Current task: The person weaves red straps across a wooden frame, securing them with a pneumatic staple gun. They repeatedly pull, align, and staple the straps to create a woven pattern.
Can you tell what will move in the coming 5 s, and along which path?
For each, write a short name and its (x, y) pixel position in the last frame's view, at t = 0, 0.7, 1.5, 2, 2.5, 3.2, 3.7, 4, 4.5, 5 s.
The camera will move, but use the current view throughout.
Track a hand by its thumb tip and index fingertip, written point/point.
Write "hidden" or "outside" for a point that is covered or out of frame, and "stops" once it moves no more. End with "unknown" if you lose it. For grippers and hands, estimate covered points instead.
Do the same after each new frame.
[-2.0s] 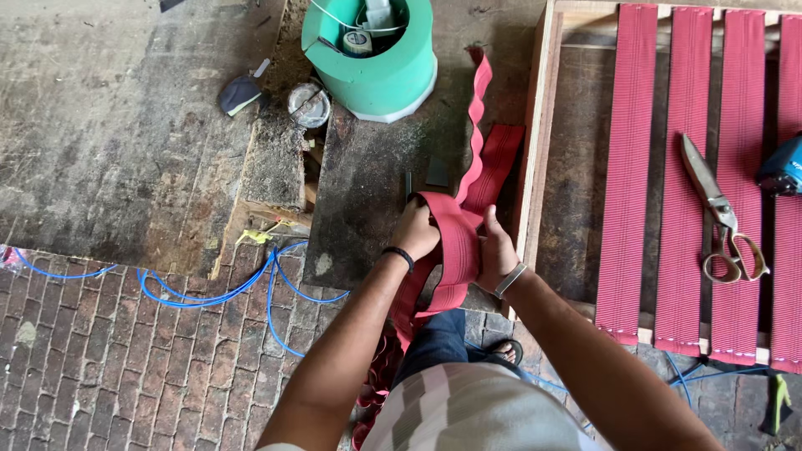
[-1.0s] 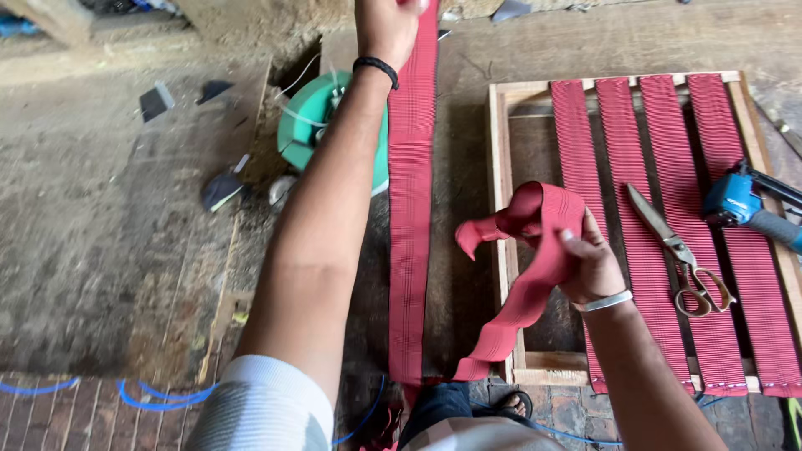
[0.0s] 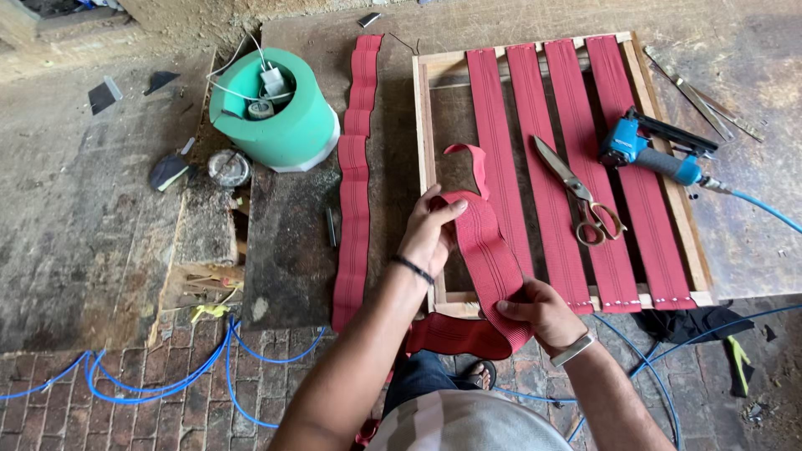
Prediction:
red webbing strap: (489, 263) (471, 215) (484, 184) (482, 174) (472, 173) (469, 163) (471, 160) (471, 161) (475, 160) (477, 164)
blue pneumatic staple gun: (652, 148) (652, 148) (652, 148) (652, 148) (671, 165) (661, 160) (490, 29) (482, 41) (477, 43) (465, 45)
left hand: (460, 205)/(438, 187) (466, 156)/(459, 105) (480, 89)/(477, 66) (468, 72)/(462, 69) (453, 64)/(454, 64) (448, 64)/(448, 63) (452, 63)/(449, 62) (451, 66)/(451, 65) (442, 66)/(444, 62) (422, 68)/(418, 52)
right hand: (499, 305)/(492, 288) (508, 236)/(505, 224) (494, 95)/(496, 69) (481, 67)/(483, 65) (668, 170)/(692, 144) (647, 188)/(668, 163) (478, 49)/(482, 53) (475, 58)/(478, 63) (468, 59)/(473, 64) (455, 60)/(461, 65)

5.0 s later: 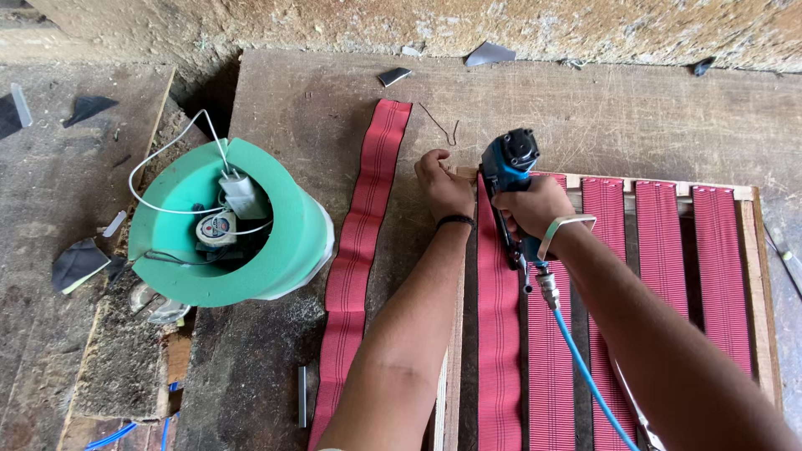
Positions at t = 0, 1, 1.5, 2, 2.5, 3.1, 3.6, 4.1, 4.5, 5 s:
red webbing strap: (499, 319) (499, 319) (499, 319) (494, 368) (509, 432) (486, 415) (485, 449) (481, 417) (474, 332) (473, 323)
blue pneumatic staple gun: (514, 194) (527, 195) (623, 260) (626, 290) (626, 290) (626, 290) (626, 290) (626, 290) (626, 290) (630, 267)
left hand: (443, 173)/(441, 155) (446, 174)/(443, 158) (457, 175)/(449, 163) (518, 404)/(464, 357) outside outside outside outside outside outside
right hand: (494, 201)/(501, 210) (509, 204)/(519, 212) (590, 285)/(612, 243) outside outside outside outside outside outside (591, 299)/(638, 249)

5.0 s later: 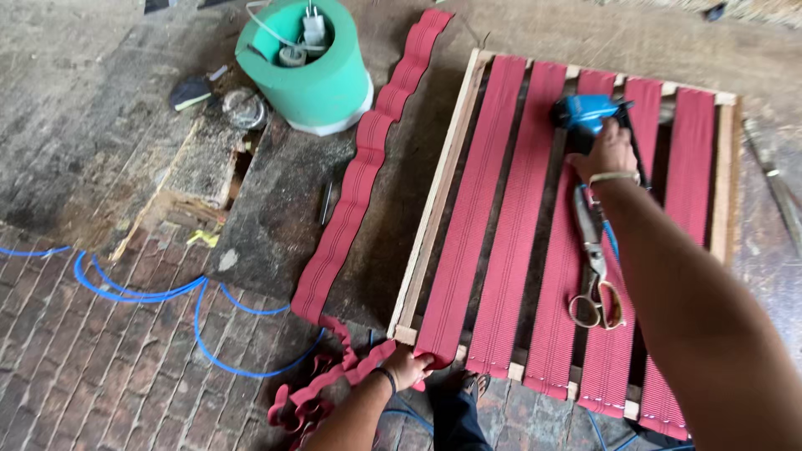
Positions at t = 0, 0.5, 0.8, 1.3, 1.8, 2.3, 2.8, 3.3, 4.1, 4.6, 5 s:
red webbing strap: (472, 200) (471, 215) (475, 230) (480, 230) (483, 227) (480, 230) (480, 226) (476, 225) (458, 210) (473, 212) (473, 212)
large metal scissors: (594, 261) (594, 261) (594, 261) (594, 261) (594, 261) (594, 261) (594, 261) (594, 261) (594, 261) (588, 241) (601, 276)
blue pneumatic staple gun: (595, 128) (608, 235) (479, 385) (461, 368) (435, 353) (466, 372) (445, 358) (438, 357) (650, 251) (667, 262) (667, 262)
left hand: (430, 356)/(432, 353) (436, 357)/(440, 347) (443, 346)/(438, 349) (453, 336)/(447, 343) (456, 336)/(460, 344) (454, 337)/(457, 338) (453, 335)/(456, 338) (450, 335)/(453, 340) (420, 345)/(419, 343) (421, 334)/(418, 334) (429, 334)/(422, 334)
right hand: (565, 163)/(607, 119) (585, 273)/(614, 255) (460, 401)/(465, 416) (446, 381)/(453, 393) (423, 368)/(432, 381) (451, 385)/(460, 394) (435, 376)/(443, 390) (431, 376)/(440, 385) (634, 270)/(651, 237) (575, 286)/(585, 268) (600, 298)/(594, 299)

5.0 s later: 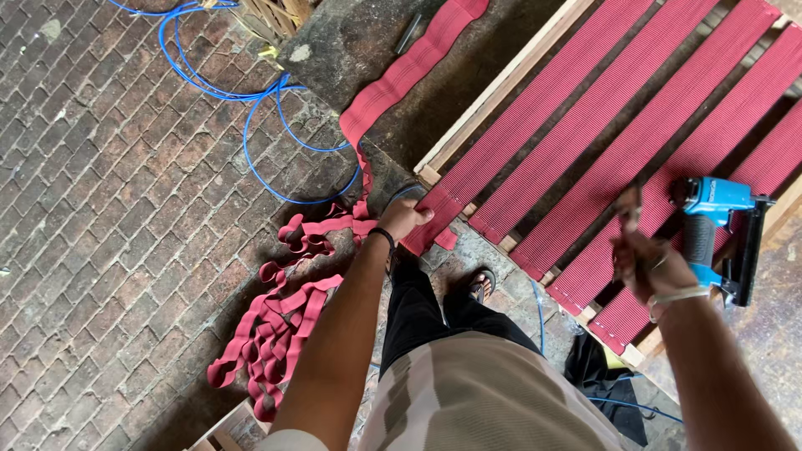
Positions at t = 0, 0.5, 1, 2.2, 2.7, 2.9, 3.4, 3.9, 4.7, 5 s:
red webbing strap: (533, 106) (546, 91) (549, 83) (560, 81) stops
long red webbing strap: hidden hidden hidden (419, 213) outside (403, 37) (412, 68) (433, 45) stops
large metal scissors: (629, 223) (597, 298) (503, 248) (475, 216) (384, 119) (399, 56) (452, 37) stops
blue pneumatic staple gun: (714, 232) (714, 232) (714, 232) (714, 232) (714, 232) (714, 232) (714, 232) (718, 224) (636, 404) (643, 389)
left hand: (433, 214)/(428, 214) (441, 216)/(424, 210) (439, 217)/(432, 219) (424, 193)/(407, 192) outside outside outside (547, 212)/(552, 208) (613, 319)/(614, 311) (604, 314)/(608, 313)
right hand: (614, 246)/(608, 247) (603, 343)/(595, 343) (525, 277)/(526, 279) (485, 248)/(502, 257) (403, 160)/(424, 156) (403, 101)/(425, 105) (568, 150)/(581, 145) (668, 240)/(738, 237) (605, 393)/(606, 406) (613, 380)/(613, 392)

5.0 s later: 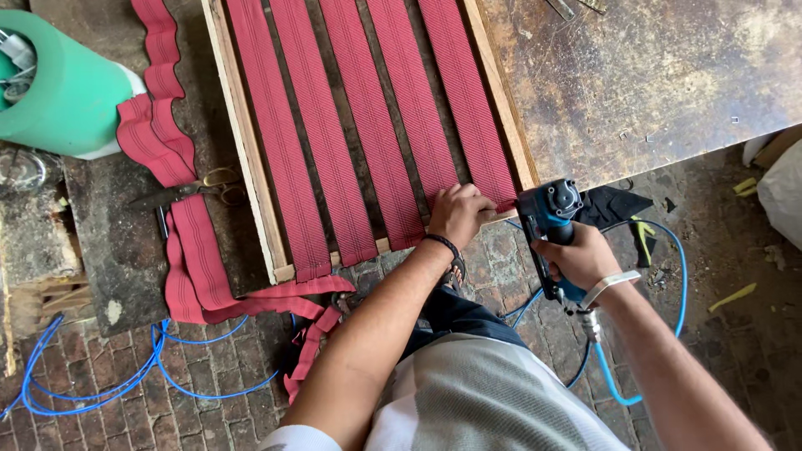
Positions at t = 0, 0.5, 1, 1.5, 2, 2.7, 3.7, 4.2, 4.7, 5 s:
blue pneumatic staple gun: (553, 232) (526, 235) (523, 255) (503, 255) (478, 252) (445, 264) (402, 264) (366, 275) (333, 283) (319, 293)
left hand: (491, 213)/(491, 209) (444, 244)/(443, 225) (452, 242)/(446, 229) (454, 226)/(452, 227) (420, 245)/(421, 230) (408, 232)/(396, 235) (359, 257)/(352, 252) (347, 255)/(342, 252) (313, 286)/(307, 266) (308, 270)/(298, 265)
right hand: (538, 248)/(548, 254) (516, 253)/(528, 258) (508, 270)/(524, 279) (491, 269)/(502, 275) (472, 269)/(484, 277) (439, 279)/(454, 284) (406, 282)/(419, 291) (374, 292)/(385, 302) (348, 298)/(362, 307) (335, 307)/(346, 309)

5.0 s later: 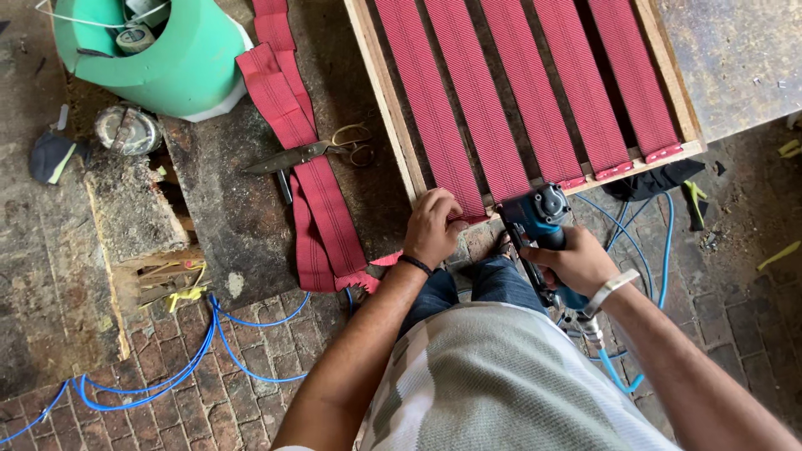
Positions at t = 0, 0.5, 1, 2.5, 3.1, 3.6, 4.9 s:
red webbing strap: (432, 106) (432, 106) (432, 106) (403, 84) (389, 99) (398, 90) outside
blue pneumatic staple gun: (540, 234) (508, 239) (482, 236) (705, 135) (770, 33) (796, 45) (796, 45)
wooden frame with red straps: (526, 88) (526, 88) (526, 88) (498, 64) (478, 73) (493, 75) (530, 91)
left hand: (464, 223)/(457, 216) (451, 215)/(446, 217) (392, 203)/(400, 200) (507, 166)/(499, 142) (549, 175)/(502, 138) (537, 178)/(510, 135) (413, 145)/(428, 117)
right hand: (524, 255)/(532, 258) (498, 261)/(511, 268) (477, 261)/(489, 263) (681, 156)/(685, 123) (730, 65)/(744, 29) (568, 73)/(552, 39) (537, 190)/(533, 184)

